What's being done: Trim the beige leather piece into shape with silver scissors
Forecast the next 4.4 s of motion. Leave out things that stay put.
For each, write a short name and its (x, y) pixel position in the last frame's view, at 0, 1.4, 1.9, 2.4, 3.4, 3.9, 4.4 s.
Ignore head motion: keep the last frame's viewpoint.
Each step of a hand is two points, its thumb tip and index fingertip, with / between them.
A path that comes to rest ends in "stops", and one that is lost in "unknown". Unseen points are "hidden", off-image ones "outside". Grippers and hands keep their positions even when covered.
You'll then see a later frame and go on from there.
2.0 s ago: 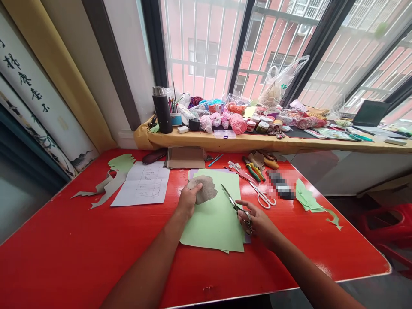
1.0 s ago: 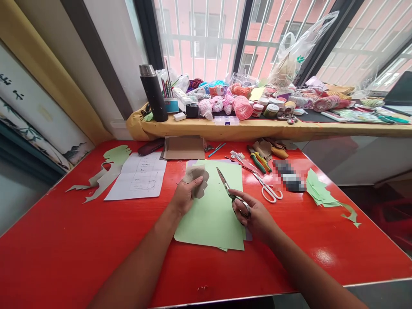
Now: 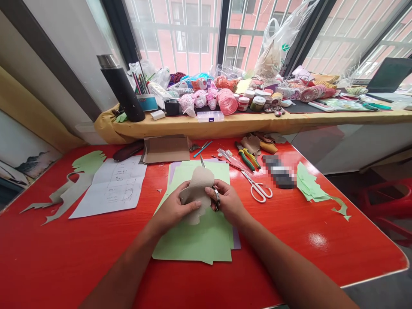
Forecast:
beige leather piece: (199, 192) (201, 184) (204, 182) (201, 193) (201, 189) (179, 179) (173, 181)
silver scissors: (212, 188) (217, 186) (216, 184) (216, 185) (215, 186) (207, 186) (208, 202)
left hand: (204, 201)/(200, 186) (185, 181)/(179, 174) (205, 180)/(195, 169) (200, 187)/(195, 188) (198, 188)/(197, 186) (177, 175)/(177, 176) (173, 174)/(174, 174)
right hand: (205, 187)/(205, 188) (210, 181)/(208, 176) (209, 179)/(207, 175) unknown

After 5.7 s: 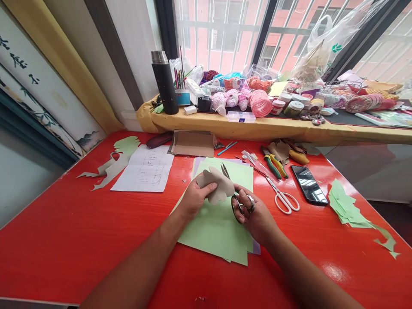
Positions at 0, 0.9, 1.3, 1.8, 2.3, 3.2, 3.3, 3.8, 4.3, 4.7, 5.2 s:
beige leather piece: (217, 185) (219, 179) (205, 173) (203, 172) (202, 173) (202, 172) (202, 172) (202, 173) (202, 173) (201, 174) (199, 175)
silver scissors: (236, 191) (239, 186) (234, 187) (224, 196) (225, 195) (220, 197) stops
left hand: (218, 182)/(217, 178) (225, 189)/(222, 190) (211, 172)/(209, 170) (208, 172)/(206, 170) (207, 172)/(202, 171) (206, 171)/(203, 168) (207, 171)/(204, 168) (208, 172)/(205, 169) stops
right hand: (239, 188)/(229, 188) (234, 185)/(235, 186) (236, 197)/(232, 183) (224, 211)/(221, 189) (226, 211)/(222, 188) (218, 220)/(216, 193) (218, 220)/(216, 193) (217, 221)/(216, 193) (218, 222)/(215, 194) (218, 218)/(216, 194) (218, 216)/(216, 194)

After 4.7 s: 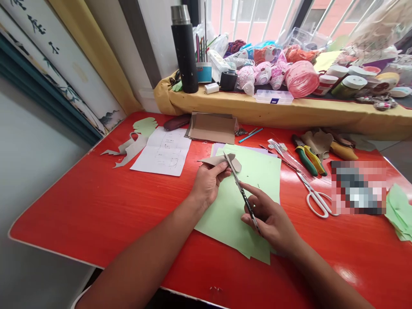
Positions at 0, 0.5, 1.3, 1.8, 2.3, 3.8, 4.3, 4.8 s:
beige leather piece: (222, 161) (219, 162) (220, 162) (220, 161) (218, 161) (218, 162) (224, 158) (248, 193)
silver scissors: (241, 190) (241, 191) (242, 192) (242, 191) (242, 191) (243, 195) (263, 180) (278, 175)
left hand: (231, 162)/(228, 158) (228, 163)/(228, 158) (228, 163)/(228, 159) (228, 161)/(227, 158) (227, 160)/(226, 158) (226, 163)/(224, 160) (229, 162)/(226, 162) (238, 168)/(226, 181)
right hand: (239, 212)/(237, 185) (240, 210)/(237, 185) (241, 207)/(238, 184) (244, 209)/(238, 184) (244, 211)/(237, 185) (240, 210)/(235, 185) (262, 191)/(255, 177) (281, 181)/(268, 172)

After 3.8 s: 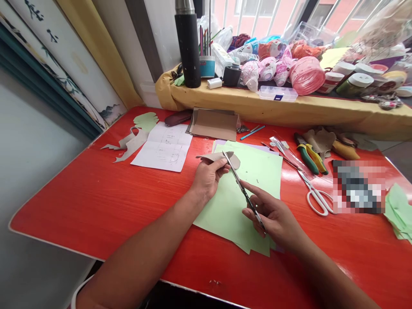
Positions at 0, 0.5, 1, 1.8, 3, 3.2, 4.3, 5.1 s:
beige leather piece: (220, 158) (226, 155) (250, 190) (253, 202) (267, 176) (263, 180) (249, 175) (250, 174)
silver scissors: (244, 191) (265, 178) (280, 172) (268, 172) (286, 173) (296, 170) (277, 179) (270, 181)
left hand: (228, 159)/(226, 156) (231, 159)/(228, 158) (241, 164)/(228, 177) (258, 186)/(250, 182) (233, 152)/(252, 164) (228, 151)/(249, 163) (265, 182)/(257, 175) (271, 188)/(259, 186)
right hand: (242, 207)/(237, 181) (264, 188)/(257, 174) (284, 178)/(271, 170) (268, 185)/(266, 188) (290, 176)/(284, 180) (296, 173)/(289, 180) (273, 184)/(269, 189) (266, 188)/(262, 195)

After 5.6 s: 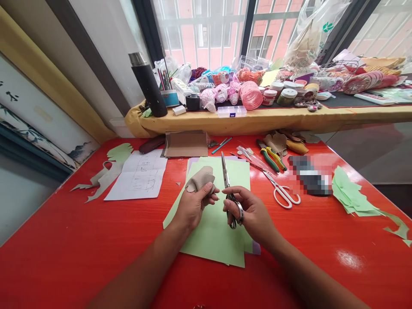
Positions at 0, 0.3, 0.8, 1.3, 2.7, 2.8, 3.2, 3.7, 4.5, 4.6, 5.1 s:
beige leather piece: (202, 179) (198, 177) (189, 174) (180, 173) stops
silver scissors: (229, 190) (228, 185) (217, 192) (211, 197) stops
left hand: (216, 182)/(213, 182) (211, 181)/(207, 175) (202, 173)/(201, 177) (194, 169)/(196, 176) (196, 171)/(198, 178) (195, 170)/(198, 178) (195, 171)/(197, 178) (195, 172)/(198, 179) (195, 171)/(198, 178) (195, 171)/(198, 178) (194, 171)/(194, 177)
right hand: (224, 200)/(223, 194) (226, 203)/(225, 183) (221, 208)/(217, 188) (213, 218)/(210, 194) (213, 219)/(211, 194) (212, 218)/(211, 194) (213, 219)/(210, 195) (212, 219)/(211, 195) stops

